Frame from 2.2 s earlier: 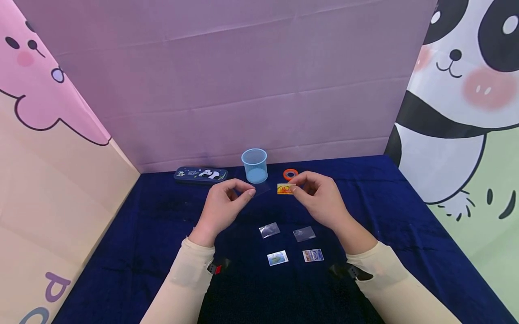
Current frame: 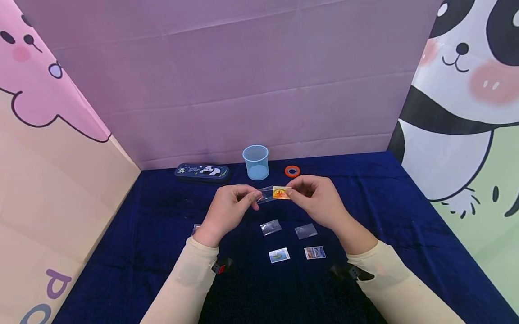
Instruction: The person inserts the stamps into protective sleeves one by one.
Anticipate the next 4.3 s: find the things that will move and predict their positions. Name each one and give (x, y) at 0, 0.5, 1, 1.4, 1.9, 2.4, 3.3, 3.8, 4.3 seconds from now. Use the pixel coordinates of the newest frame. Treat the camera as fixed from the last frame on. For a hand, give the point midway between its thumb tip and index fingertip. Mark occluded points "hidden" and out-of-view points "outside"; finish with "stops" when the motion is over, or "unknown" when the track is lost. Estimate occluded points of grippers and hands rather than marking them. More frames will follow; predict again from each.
orange-yellow stamp: (282, 193) (280, 195) (277, 197) (275, 195) (273, 196) stops
right hand: (296, 190) (293, 191) (291, 193) (291, 193) (291, 193) (290, 196) (289, 199) (292, 196) (291, 195)

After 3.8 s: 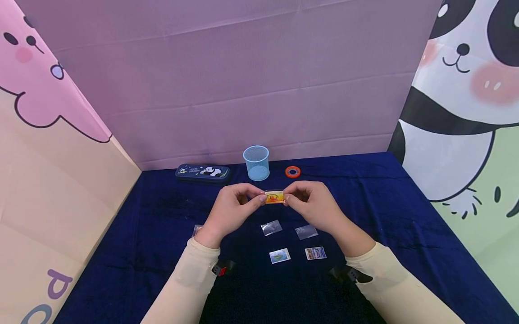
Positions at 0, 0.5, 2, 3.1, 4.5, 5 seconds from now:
orange-yellow stamp: (274, 197) (272, 197) (272, 199) (271, 199) (259, 195) (255, 198)
clear plastic sleeve: (275, 197) (273, 197) (274, 199) (273, 199) (261, 194) (258, 197)
left hand: (274, 196) (274, 195) (276, 197) (277, 197) (264, 192) (260, 194)
right hand: (293, 197) (292, 196) (291, 197) (292, 197) (295, 205) (297, 226)

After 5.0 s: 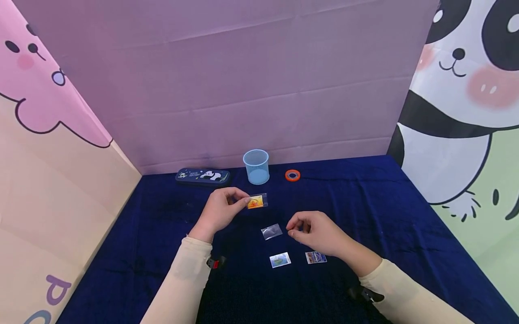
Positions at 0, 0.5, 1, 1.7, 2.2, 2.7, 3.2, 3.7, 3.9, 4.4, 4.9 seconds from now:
orange-yellow stamp: (255, 202) (251, 208) (250, 217) (246, 224) (246, 227) (243, 230) (240, 234) stops
clear plastic sleeve: (257, 201) (253, 208) (252, 217) (249, 224) (248, 227) (245, 230) (242, 234) stops
blue-green stamp: (280, 260) (280, 260) (280, 260) (280, 259) (282, 261) (282, 261) (282, 262) (286, 262) (284, 261) (284, 256) (288, 245)
left hand: (259, 197) (257, 202) (256, 210) (252, 216) (252, 220) (248, 223) (246, 227) (246, 225) (246, 223) (250, 218) (257, 216)
right hand: (297, 229) (293, 243) (292, 251) (292, 256) (293, 255) (294, 257) (294, 257) (296, 255) (296, 254) (299, 251) (303, 240)

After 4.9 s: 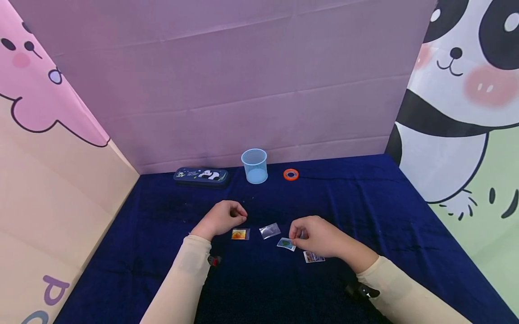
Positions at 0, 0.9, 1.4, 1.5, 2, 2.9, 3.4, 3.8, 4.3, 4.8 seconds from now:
blue-green stamp: (286, 244) (297, 213) (302, 206) (302, 205) (303, 204) (301, 201) (293, 193) (287, 187) (293, 186) (292, 183)
clear plastic sleeve: (270, 230) (270, 230) (270, 231) (270, 230) (271, 220) (258, 195) (253, 191) (255, 189) stops
left hand: (256, 215) (274, 222) (276, 228) (276, 228) (276, 220) (262, 192) (257, 188) stops
right hand: (301, 239) (312, 212) (316, 205) (316, 204) (317, 203) (313, 195) (306, 186) (302, 182) (306, 179) (307, 177)

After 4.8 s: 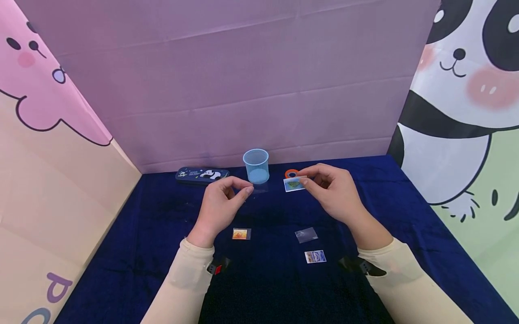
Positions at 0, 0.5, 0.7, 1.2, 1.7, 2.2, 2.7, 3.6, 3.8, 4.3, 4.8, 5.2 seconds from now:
blue-green stamp: (294, 184) (291, 184) (288, 184) (287, 186) (285, 188) (284, 188) (283, 191) (279, 194) (279, 195) (276, 197) stops
clear plastic sleeve: (259, 187) (260, 189) (261, 190) (264, 190) (264, 192) (265, 192) (265, 192) (268, 194) stops
left hand: (261, 187) (262, 188) (263, 189) (265, 189) (266, 190) (267, 190) (266, 190) (269, 191) stops
right hand: (308, 177) (307, 179) (305, 181) (303, 182) (300, 185) (300, 185) (298, 188) (295, 190) stops

